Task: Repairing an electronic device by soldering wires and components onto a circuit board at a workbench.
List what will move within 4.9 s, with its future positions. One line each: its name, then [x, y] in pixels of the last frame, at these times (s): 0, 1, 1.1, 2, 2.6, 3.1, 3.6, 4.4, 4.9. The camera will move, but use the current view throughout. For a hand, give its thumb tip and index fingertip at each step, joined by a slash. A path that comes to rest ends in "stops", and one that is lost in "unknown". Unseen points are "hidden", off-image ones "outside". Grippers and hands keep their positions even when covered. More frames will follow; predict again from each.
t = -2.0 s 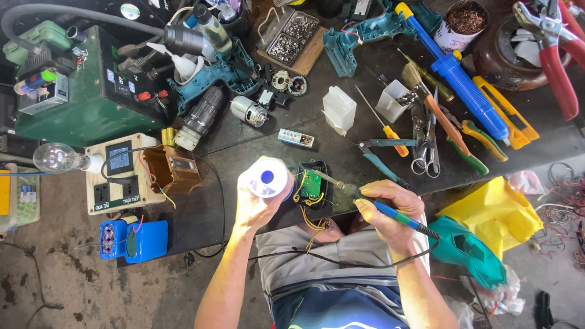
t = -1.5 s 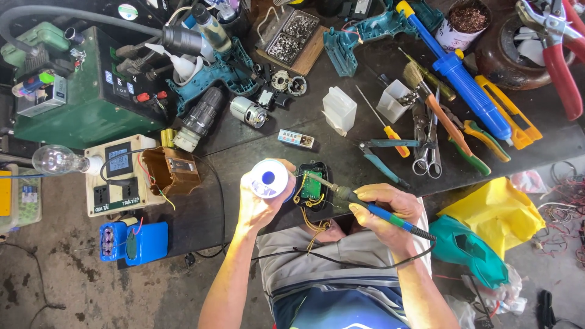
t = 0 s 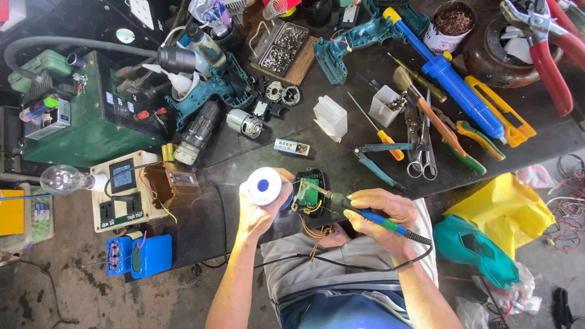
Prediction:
blue soldering iron: [362, 212] [364, 211] [364, 211] [364, 212] [365, 212] [368, 211] [372, 208] [374, 202] [383, 215]
blue spool of solder wire: [267, 187] [268, 187] [268, 187] [268, 187] [269, 187] [266, 187] [214, 207] [224, 198] [224, 198]
left hand: [291, 187]/[290, 188] [294, 186]/[293, 189] [294, 186]/[293, 189] [295, 185]/[293, 187] [296, 185]/[295, 187] [292, 184]/[290, 186] [235, 198]/[227, 190] [278, 232]/[276, 230] [309, 225]/[311, 218]
right hand: [344, 212]/[356, 207] [346, 211]/[356, 206] [346, 211]/[356, 206] [349, 214]/[357, 206] [349, 214]/[357, 206] [351, 213]/[361, 206] [357, 211]/[367, 205] [389, 210]/[370, 200] [366, 214]/[373, 207]

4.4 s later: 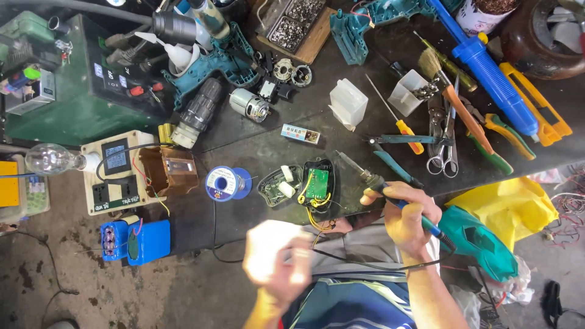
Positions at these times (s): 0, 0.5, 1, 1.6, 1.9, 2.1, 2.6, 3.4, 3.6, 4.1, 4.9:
blue soldering iron: [391, 196] [400, 210] [396, 200] [382, 207] [378, 207] [378, 207] [379, 207] [377, 205] [377, 205] stops
left hand: [287, 225]/[285, 223] [318, 216]/[320, 208] [320, 202]/[315, 200] [310, 200]/[306, 200] stops
right hand: [409, 205]/[387, 192] [382, 207]/[389, 200] [371, 199]/[382, 196] [356, 206]/[365, 200] [352, 206]/[361, 201] [353, 206]/[362, 200] [354, 206]/[364, 199] [350, 206]/[359, 199] [350, 206]/[359, 200] [349, 207]/[356, 200] [346, 209]/[352, 202]

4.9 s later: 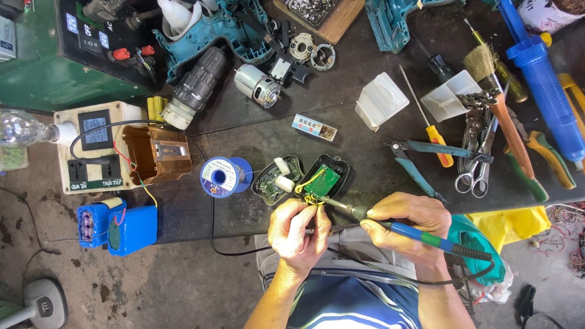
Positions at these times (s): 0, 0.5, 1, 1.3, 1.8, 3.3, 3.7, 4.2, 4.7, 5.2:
blue soldering iron: [392, 226] [392, 226] [413, 223] [414, 221] [411, 216] [355, 218] [351, 227] [353, 222] [354, 212] [354, 213]
left hand: [317, 208]/[315, 208] [319, 208]/[315, 208] [302, 217]/[296, 214] [233, 201]/[229, 201] [227, 207]/[225, 209] [320, 210]/[314, 204] [318, 211]/[313, 203] [324, 212]/[315, 204] [328, 209]/[318, 208] [324, 208]/[315, 209]
right hand: [361, 223]/[370, 217] [362, 223]/[370, 218] [383, 222]/[394, 213] [385, 220]/[395, 211] [412, 227]/[402, 210] [334, 221]/[337, 221] [332, 232]/[332, 233] [334, 219]/[334, 223] [332, 202]/[342, 211] [333, 198]/[339, 211]

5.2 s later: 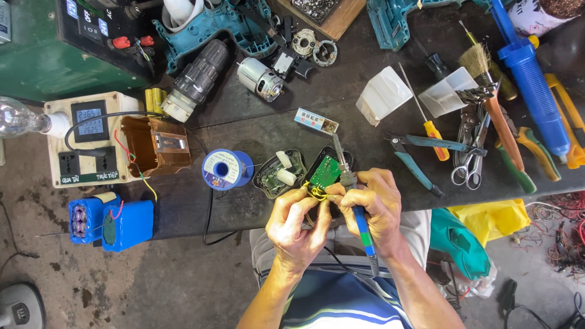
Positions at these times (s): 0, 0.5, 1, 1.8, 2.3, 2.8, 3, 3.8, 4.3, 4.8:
blue soldering iron: [356, 203] [361, 201] [358, 201] [355, 202] [354, 204] [355, 198] [355, 199] [368, 199] [365, 204] [361, 215]
left hand: [326, 199]/[317, 200] [320, 199]/[317, 197] [319, 202]/[318, 199] [318, 203]/[314, 203] [319, 202]/[317, 205] [320, 199]/[317, 199] [325, 200]/[313, 195] [319, 197]/[314, 188] [318, 201]/[316, 191] [331, 205]/[332, 201]
right hand: [335, 189]/[341, 201] [339, 193]/[347, 203] [335, 193]/[350, 199] [337, 197]/[347, 201] [338, 201]/[343, 207] [335, 197]/[345, 199] [334, 196]/[345, 201] [343, 199]/[362, 199] [342, 202]/[360, 204] [349, 226]/[351, 215]

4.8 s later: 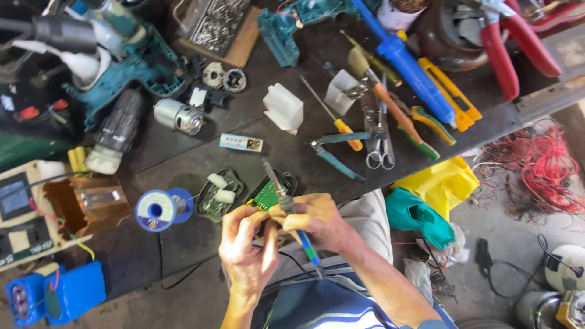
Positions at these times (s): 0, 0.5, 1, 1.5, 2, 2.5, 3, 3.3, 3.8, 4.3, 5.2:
blue soldering iron: [294, 222] [293, 223] [290, 225] [327, 239] [407, 180] [408, 179] [417, 200] [448, 272] [354, 252] [305, 214] [298, 211]
metal tweezers: [382, 123] [382, 123] [382, 123] [382, 123] [387, 133] [383, 138] [385, 161] [385, 209] [237, 261] [243, 249] [244, 247]
left hand: [268, 219]/[267, 215] [264, 220]/[262, 221] [267, 220]/[263, 219] [267, 220]/[263, 217] [285, 236]/[277, 235] [309, 246]/[304, 242] [326, 249]/[323, 244] [356, 238]/[371, 222] [258, 258]/[258, 244] [256, 243]/[255, 230] [260, 232]/[262, 220]
right hand: [285, 235]/[285, 224] [283, 227]/[283, 226] [284, 228]/[278, 227] [310, 236]/[318, 226] [385, 161]/[408, 175] [382, 161]/[404, 178] [400, 181]/[410, 197] [404, 231]/[409, 236] [329, 275]/[345, 264] [282, 210]/[294, 213] [278, 207]/[288, 209]

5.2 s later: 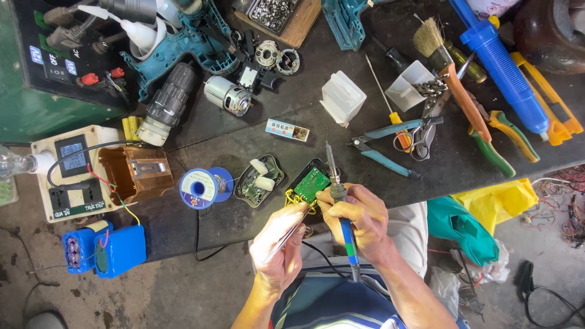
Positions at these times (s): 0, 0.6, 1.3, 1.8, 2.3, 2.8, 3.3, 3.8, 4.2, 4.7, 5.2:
blue soldering iron: [343, 212] [351, 213] [340, 211] [340, 212] [342, 211] [338, 215] [327, 213] [327, 212] [345, 212] [374, 219] [380, 226]
metal tweezers: [282, 239] [274, 243] [258, 246] [277, 236] [289, 236] [275, 235] [265, 233] [264, 231] [261, 235] [271, 242] [277, 241]
left hand: [299, 227]/[303, 215] [288, 232]/[289, 221] [280, 238]/[279, 226] [295, 229]/[296, 215] [303, 228]/[302, 216] [288, 229]/[291, 219] [282, 228]/[284, 219] [286, 225]/[288, 217] [286, 226]/[285, 219] [291, 229]/[290, 223] [295, 229]/[294, 220]
right hand: [321, 203]/[333, 209] [326, 212]/[340, 212] [319, 206]/[328, 209] [320, 205]/[330, 208] [322, 202]/[331, 207] [322, 204]/[328, 212] [315, 215]/[316, 213] [319, 212]/[316, 212] [321, 228]/[333, 217] [373, 222]/[365, 208] [369, 234]/[366, 227]

